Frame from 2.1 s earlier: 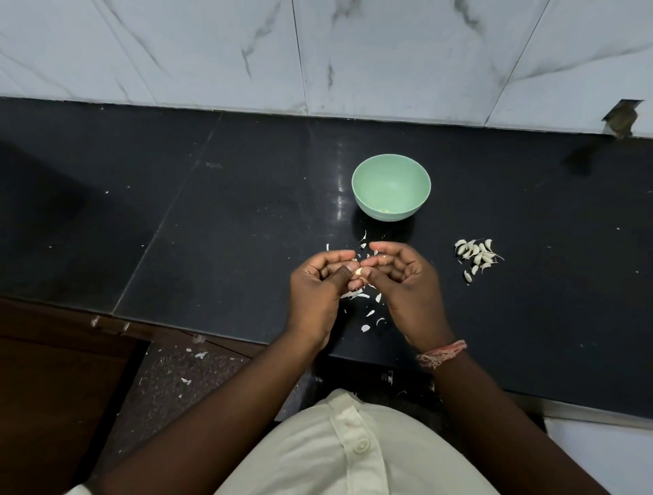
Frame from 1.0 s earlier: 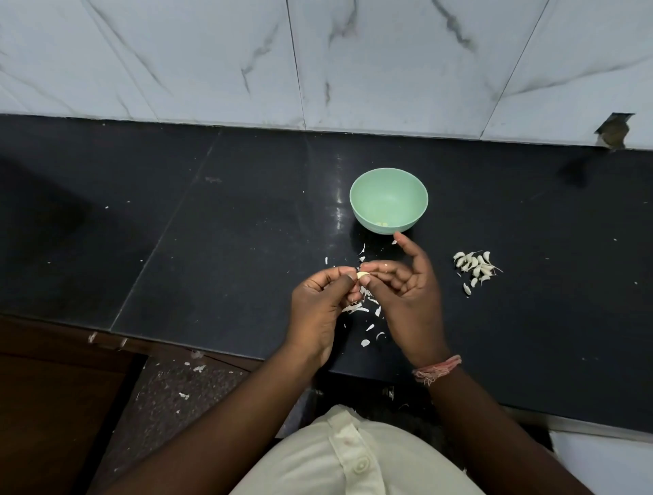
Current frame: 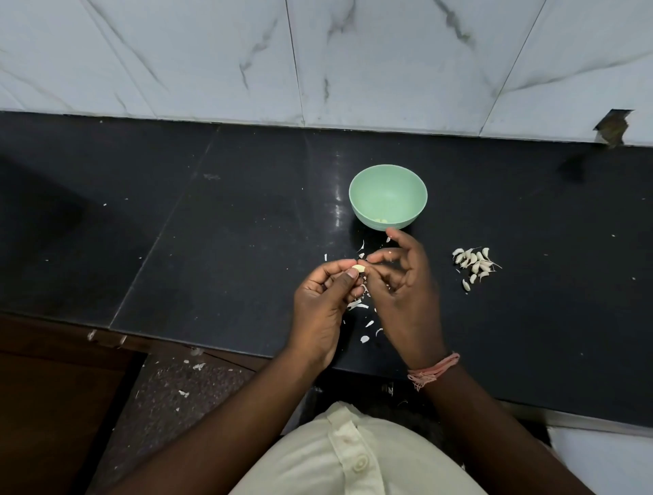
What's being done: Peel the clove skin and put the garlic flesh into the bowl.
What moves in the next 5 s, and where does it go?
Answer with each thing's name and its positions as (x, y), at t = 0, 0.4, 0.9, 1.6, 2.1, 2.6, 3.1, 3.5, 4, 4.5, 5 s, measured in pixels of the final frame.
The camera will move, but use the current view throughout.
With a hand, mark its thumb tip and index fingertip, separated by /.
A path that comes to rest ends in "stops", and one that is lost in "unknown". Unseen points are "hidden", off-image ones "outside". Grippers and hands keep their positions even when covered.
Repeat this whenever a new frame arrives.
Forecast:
right hand: (370, 273)/(388, 230) (369, 273)/(388, 232) (369, 270)/(385, 255) (366, 267)/(360, 259) (369, 267)/(359, 265) (368, 269)/(356, 275) (370, 261)/(363, 272) (370, 265)/(361, 279) (367, 268)/(360, 282) (375, 273)/(361, 275) (358, 275)/(351, 272)

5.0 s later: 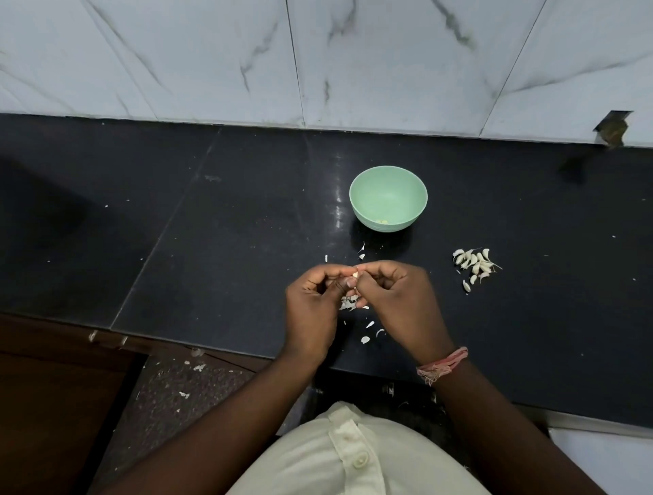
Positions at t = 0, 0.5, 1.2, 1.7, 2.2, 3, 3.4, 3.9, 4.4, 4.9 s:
small garlic clove: (355, 276) (363, 272) (363, 275) (366, 266) (365, 244) (393, 212) stops
left hand: (349, 281)/(353, 273) (355, 277)/(356, 268) (358, 278)/(359, 269) (362, 272)/(363, 260) (360, 248)/(363, 242) (366, 243)/(373, 231) (353, 229)/(375, 240) (362, 229)/(386, 241) (404, 247)/(420, 257) (398, 277)/(401, 272)
right hand: (358, 276)/(351, 273) (373, 277)/(356, 269) (375, 277)/(366, 264) (374, 269)/(379, 248) (398, 271)/(390, 263) (405, 262)/(390, 251) (374, 266)/(377, 246) (373, 260)/(369, 234) (408, 261)/(416, 240) (476, 272)/(477, 272)

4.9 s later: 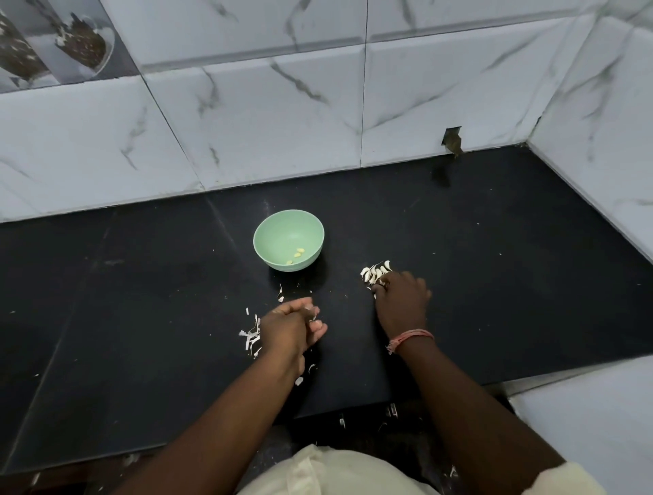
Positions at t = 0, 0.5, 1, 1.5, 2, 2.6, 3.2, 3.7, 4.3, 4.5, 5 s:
small garlic clove: (380, 284) (350, 291) (312, 316) (292, 323) (290, 320) (289, 314) (280, 311) (257, 314) (279, 319) stops
left hand: (311, 310)/(312, 305) (324, 301)/(328, 298) (313, 325)/(311, 310) (296, 332)/(294, 323) (289, 326)/(287, 319) (282, 320)/(283, 312) (278, 316)/(275, 305) (257, 321)/(254, 307) (277, 326)/(277, 318) (281, 329)/(279, 319) (278, 332)/(279, 321)
right hand: (380, 285)/(383, 283) (361, 299)/(354, 293) (321, 319)/(316, 317) (302, 324)/(296, 324) (295, 321)/(292, 322) (294, 314)/(285, 317) (292, 313)/(288, 320) (289, 312)/(288, 324) (285, 322)/(280, 321) (284, 323)/(282, 324) (286, 325)/(286, 335)

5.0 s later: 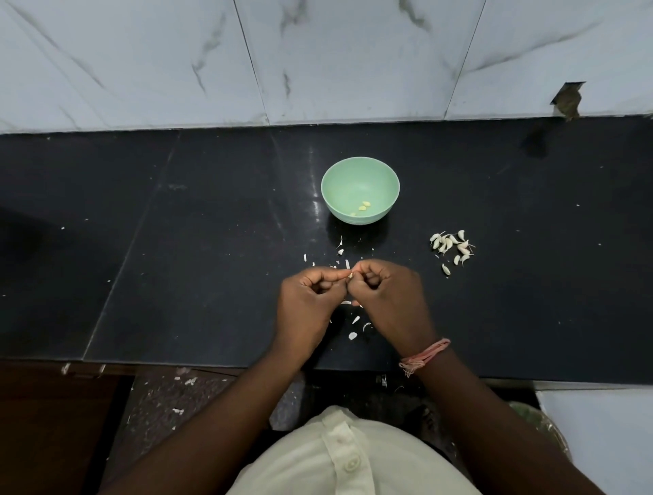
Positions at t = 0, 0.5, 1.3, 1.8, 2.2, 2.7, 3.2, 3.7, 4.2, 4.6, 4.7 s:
small garlic clove: (350, 276) (350, 272) (350, 270) (341, 270) (347, 270) (353, 271) (352, 265) (356, 265) (342, 267) stops
left hand: (346, 285)/(349, 274) (348, 278)/(348, 269) (345, 275)/(350, 267) (335, 270)/(338, 261) (343, 271)/(343, 265) (351, 273)/(357, 271) (344, 264)/(354, 265) (348, 271)/(352, 261) (335, 271)/(338, 265) stops
right hand: (355, 280)/(354, 289) (355, 278)/(358, 285) (357, 275)/(349, 275) (371, 275)/(358, 273) (351, 272)/(347, 268) (357, 273)/(354, 272) (361, 269)/(356, 269) (362, 272)/(352, 271) (376, 266)/(365, 274) (353, 275)/(344, 264) (349, 276)/(342, 267)

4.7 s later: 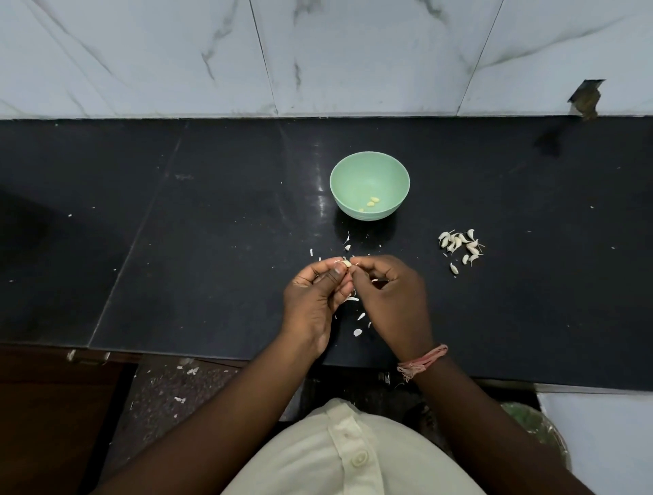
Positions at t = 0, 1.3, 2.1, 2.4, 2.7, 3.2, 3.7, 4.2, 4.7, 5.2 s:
small garlic clove: (347, 263) (356, 269) (353, 268) (345, 266) (338, 267) (355, 260) (350, 259) (353, 265) (355, 271) (359, 268)
left hand: (343, 269)/(344, 263) (353, 272)/(351, 266) (348, 272)/(352, 264) (340, 272)/(343, 265) (333, 272)/(336, 268) (355, 266)/(355, 256) (348, 264)/(351, 257) (349, 268)/(352, 261) (353, 273)/(355, 265) (358, 272)/(361, 266)
right hand: (356, 272)/(350, 263) (365, 277)/(372, 286) (378, 269)/(365, 249) (366, 267)/(361, 265) (347, 273)/(344, 261) (364, 259)/(358, 263) (381, 274)/(361, 256) (365, 262)/(359, 257) (360, 271)/(360, 276) (362, 273)/(367, 278)

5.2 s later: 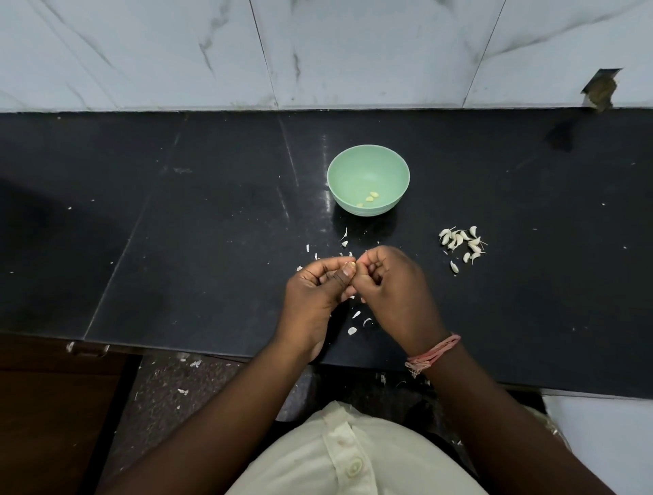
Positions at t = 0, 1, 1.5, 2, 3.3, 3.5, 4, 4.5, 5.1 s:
small garlic clove: (353, 265) (346, 266) (348, 267) (349, 265) (344, 262) (341, 268) (338, 272) (356, 264) (361, 246)
left hand: (352, 269)/(355, 263) (338, 268)/(343, 259) (345, 270)/(347, 259) (345, 267)/(345, 255) (343, 264)/(347, 251) (337, 265)/(341, 257) (335, 269)/(335, 262) (338, 277)/(340, 266) (297, 237)/(338, 245)
right hand: (355, 270)/(361, 275) (374, 260)/(368, 264) (354, 270)/(357, 276) (354, 271)/(359, 279) (386, 261)/(368, 262) (373, 244)/(384, 274) (366, 271)/(355, 261) (364, 265)/(359, 263) (362, 253)/(357, 252)

